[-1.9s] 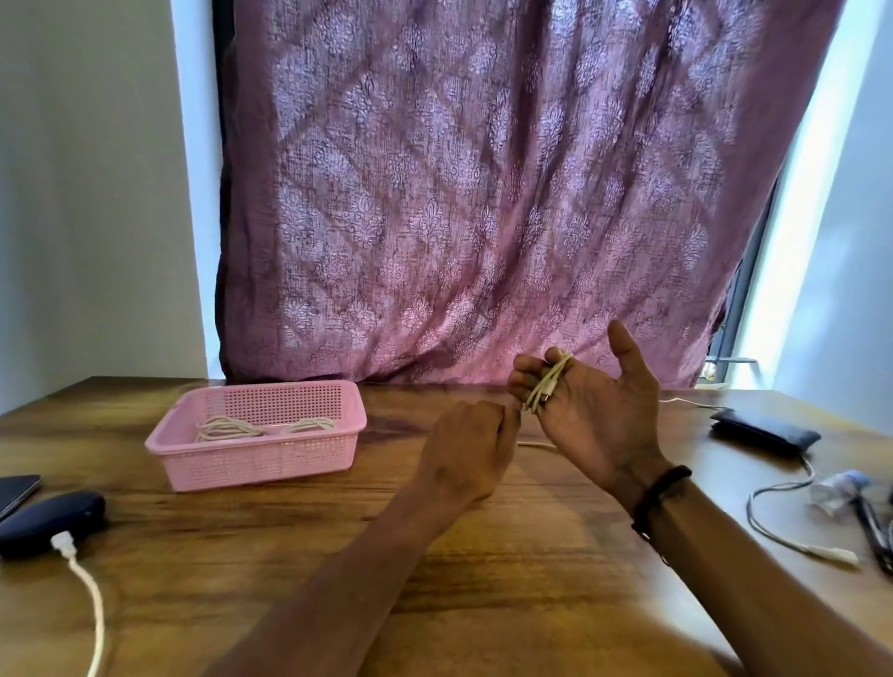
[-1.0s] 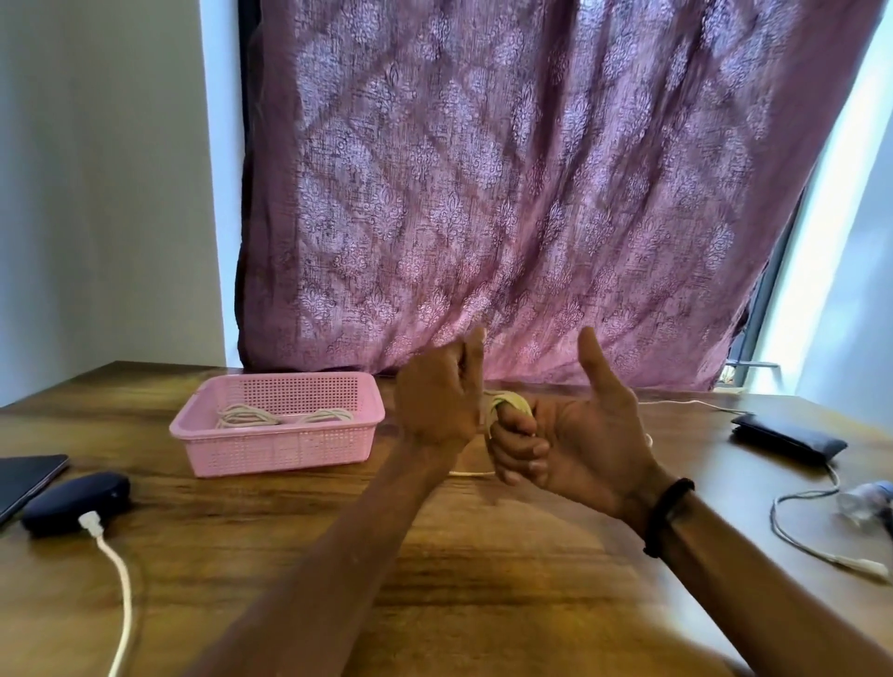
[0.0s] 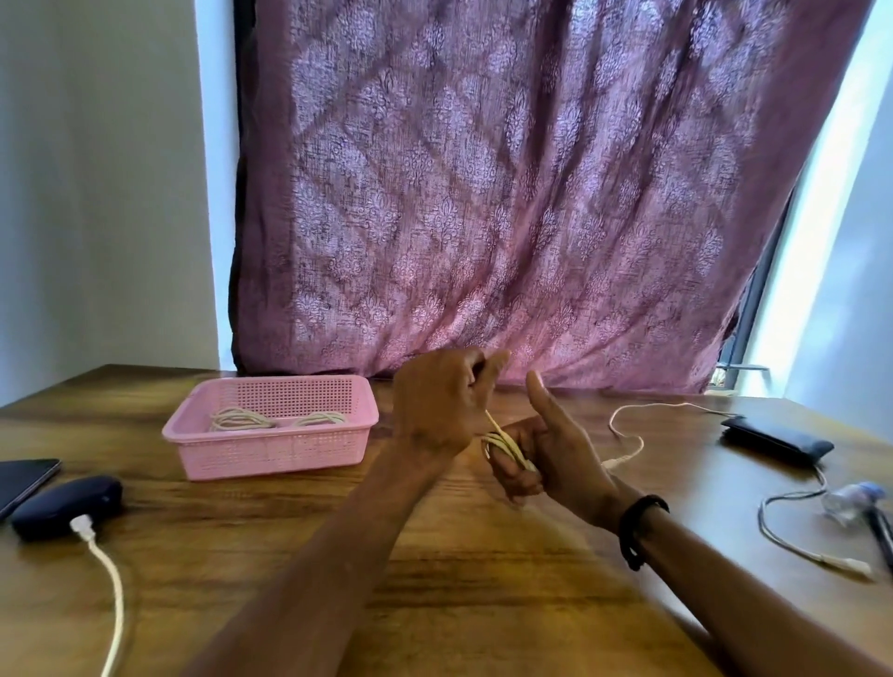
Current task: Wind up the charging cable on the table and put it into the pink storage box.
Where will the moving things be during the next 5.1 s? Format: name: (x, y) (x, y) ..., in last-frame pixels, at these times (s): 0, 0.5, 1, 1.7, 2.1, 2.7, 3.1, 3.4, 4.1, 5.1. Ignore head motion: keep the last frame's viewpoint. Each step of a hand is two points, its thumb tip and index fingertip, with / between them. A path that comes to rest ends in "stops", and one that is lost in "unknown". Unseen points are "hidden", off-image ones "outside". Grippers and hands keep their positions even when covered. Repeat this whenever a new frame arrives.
yellow charging cable: (505, 445) (548, 406) (553, 412) (544, 408) (545, 426) (518, 420) (522, 416) (517, 408) (512, 402) (501, 438)
left hand: (510, 351)/(479, 382) (527, 388)/(516, 401) (543, 412)/(541, 408) (549, 410)/(548, 385) (538, 423)/(538, 413) (508, 398)/(507, 394) (530, 419)/(523, 386) (497, 372)/(508, 378) (511, 394)/(512, 400) (496, 405)/(501, 400)
right hand: (527, 376)/(509, 475) (575, 352)/(590, 416) (560, 375)/(593, 416) (560, 357)/(584, 415) (550, 378)/(536, 418) (529, 419)/(522, 418) (528, 411)/(522, 405) (535, 407)/(527, 404) (529, 394)/(526, 384) (517, 418)/(510, 406)

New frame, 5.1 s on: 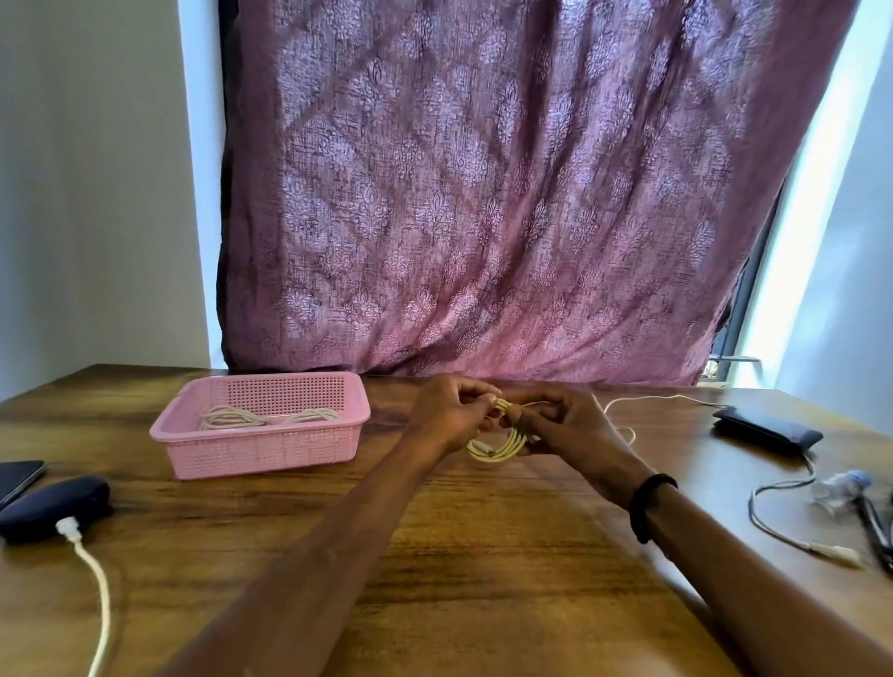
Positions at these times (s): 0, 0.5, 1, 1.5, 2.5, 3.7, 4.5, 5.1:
yellow charging cable: (497, 433) (486, 416) (396, 372) (312, 408) stops
white charging cable: (670, 398) (670, 398) (670, 398) (670, 398) (645, 399) (590, 408) (544, 397) (514, 330)
black wallet: (767, 430) (767, 430) (767, 430) (767, 430) (767, 430) (767, 430) (665, 439) (699, 431)
left hand: (491, 399)/(496, 395) (471, 390)/(472, 387) (385, 342)/(382, 349) (295, 400)/(276, 390) (558, 460)/(545, 461) (473, 399)/(482, 392) (526, 394)/(547, 372) (487, 359)/(495, 337)
right hand: (512, 412)/(505, 400) (514, 413)/(512, 415) (420, 375)/(422, 373) (327, 398)/(344, 386) (600, 443)/(617, 433) (505, 406)/(493, 412) (548, 416)/(548, 397) (602, 431)/(671, 427)

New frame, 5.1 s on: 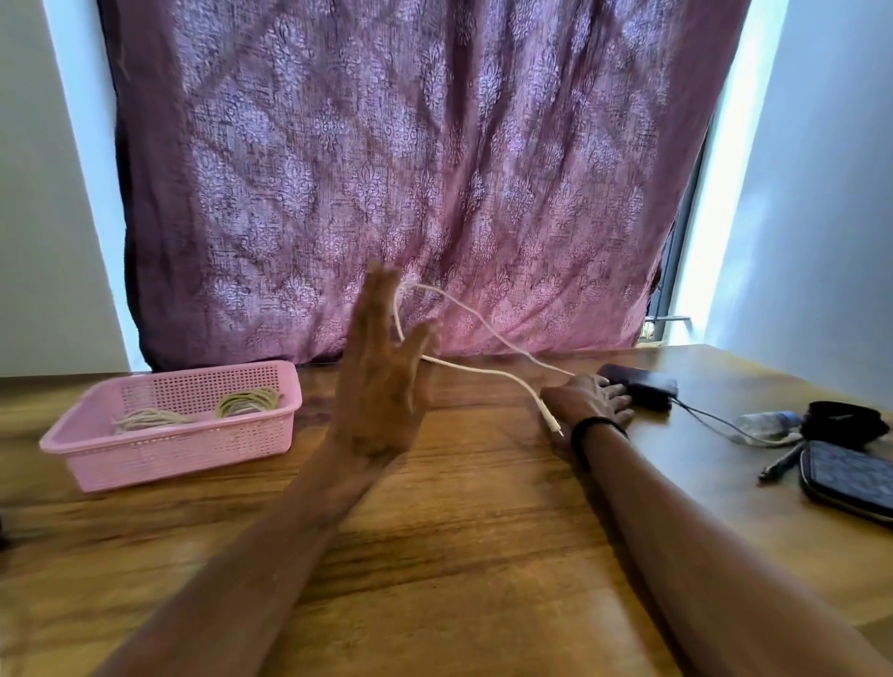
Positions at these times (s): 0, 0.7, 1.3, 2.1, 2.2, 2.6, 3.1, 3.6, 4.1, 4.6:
white charging cable: (453, 304) (381, 309) (460, 401) (464, 437) (453, 432) (448, 431) (436, 420) (400, 428) (368, 454) (422, 478)
black wallet: (639, 387) (639, 387) (639, 387) (632, 392) (645, 393) (538, 395) stops
small clear bottle with blue cap: (769, 424) (769, 424) (663, 369) (629, 375) (645, 375) (602, 362) stops
left hand: (425, 336)/(433, 313) (256, 273)/(355, 298) (408, 344)/(396, 309) (421, 421)/(396, 353) (394, 418)/(381, 347) (387, 418)/(389, 349) (414, 376)/(381, 334) (383, 351)/(376, 327) (366, 364)/(328, 296) (422, 358)/(418, 364)
right hand: (548, 398)/(612, 388) (537, 378)/(544, 388) (504, 301)/(471, 352) (564, 393)/(566, 385) (580, 400)/(583, 389) (554, 382)/(547, 380) (481, 325)/(469, 319) (445, 412)/(422, 398) (355, 378)/(352, 398) (441, 361)/(435, 379)

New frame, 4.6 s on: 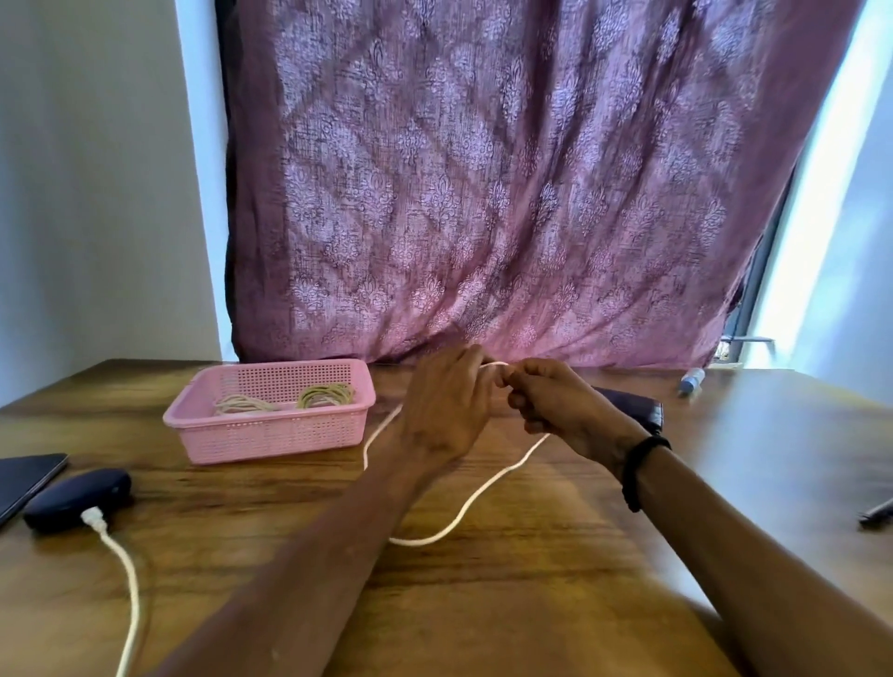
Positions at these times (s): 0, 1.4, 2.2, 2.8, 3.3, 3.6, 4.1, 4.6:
white charging cable: (488, 482) (479, 517) (530, 410) (453, 389) (509, 351) (502, 351) (479, 390) (540, 344)
left hand: (492, 365)/(486, 371) (457, 365)/(431, 387) (534, 406)/(517, 418) (445, 334)/(431, 370) unknown
right hand: (509, 369)/(502, 387) (478, 385)/(484, 404) (547, 310)/(528, 318) (457, 376)/(463, 400) (520, 313)/(502, 313) (499, 348)/(508, 368) (479, 368)/(486, 408) (566, 305)/(527, 320)

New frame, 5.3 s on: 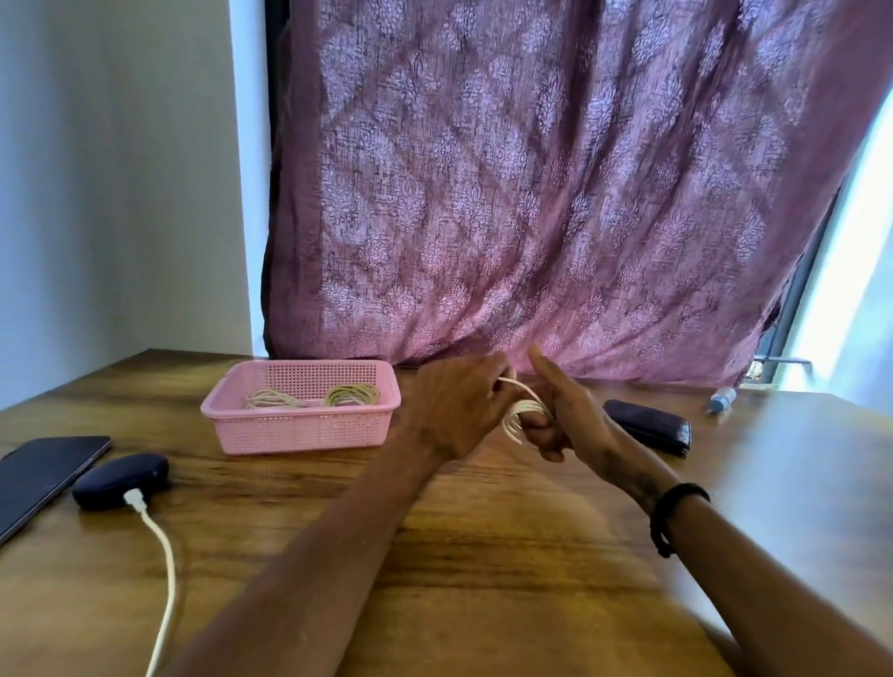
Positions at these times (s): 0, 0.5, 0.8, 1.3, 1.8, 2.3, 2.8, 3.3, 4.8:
white charging cable: (522, 413) (556, 373) (547, 380) (555, 388) (526, 408) (535, 402) (561, 408) (550, 403) (545, 387)
left hand: (516, 372)/(500, 381) (538, 397)/(540, 377) (519, 395)/(512, 416) (522, 371)/(540, 382) (502, 376)/(525, 388) (515, 388)/(518, 386) (561, 375)/(554, 392) (541, 387)/(556, 403) (540, 400)/(536, 419)
right hand: (526, 345)/(514, 425) (576, 350)/(600, 378) (569, 357)/(594, 384) (572, 370)/(593, 393) (540, 385)/(566, 408) (550, 381)/(572, 405) (577, 376)/(574, 396) (567, 378)/(552, 391) (532, 351)/(537, 393)

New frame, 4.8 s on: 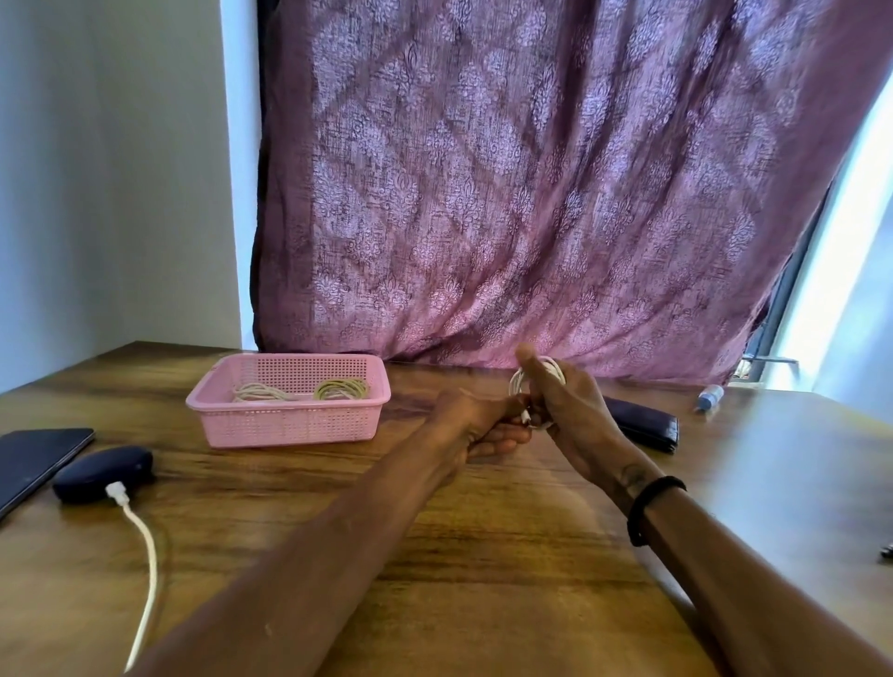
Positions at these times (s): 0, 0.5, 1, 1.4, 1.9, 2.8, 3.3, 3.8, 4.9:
white charging cable: (534, 382) (550, 398) (535, 394) (542, 392) (511, 388) (513, 398) (515, 409) (512, 392) (258, 389)
left hand: (529, 395)/(525, 415) (523, 418)/(517, 429) (504, 402)/(505, 395) (541, 399)/(547, 413) (494, 379)/(499, 391) (523, 395)/(502, 406) (477, 418)/(483, 417) (483, 381)/(487, 381) (231, 372)/(208, 361)
right hand: (521, 346)/(526, 388) (560, 347)/(564, 397) (556, 340)/(571, 386) (565, 341)/(573, 385) (521, 376)/(521, 407) (521, 389)/(518, 413) (526, 397)/(532, 424) (529, 386)/(514, 409) (277, 379)/(279, 387)

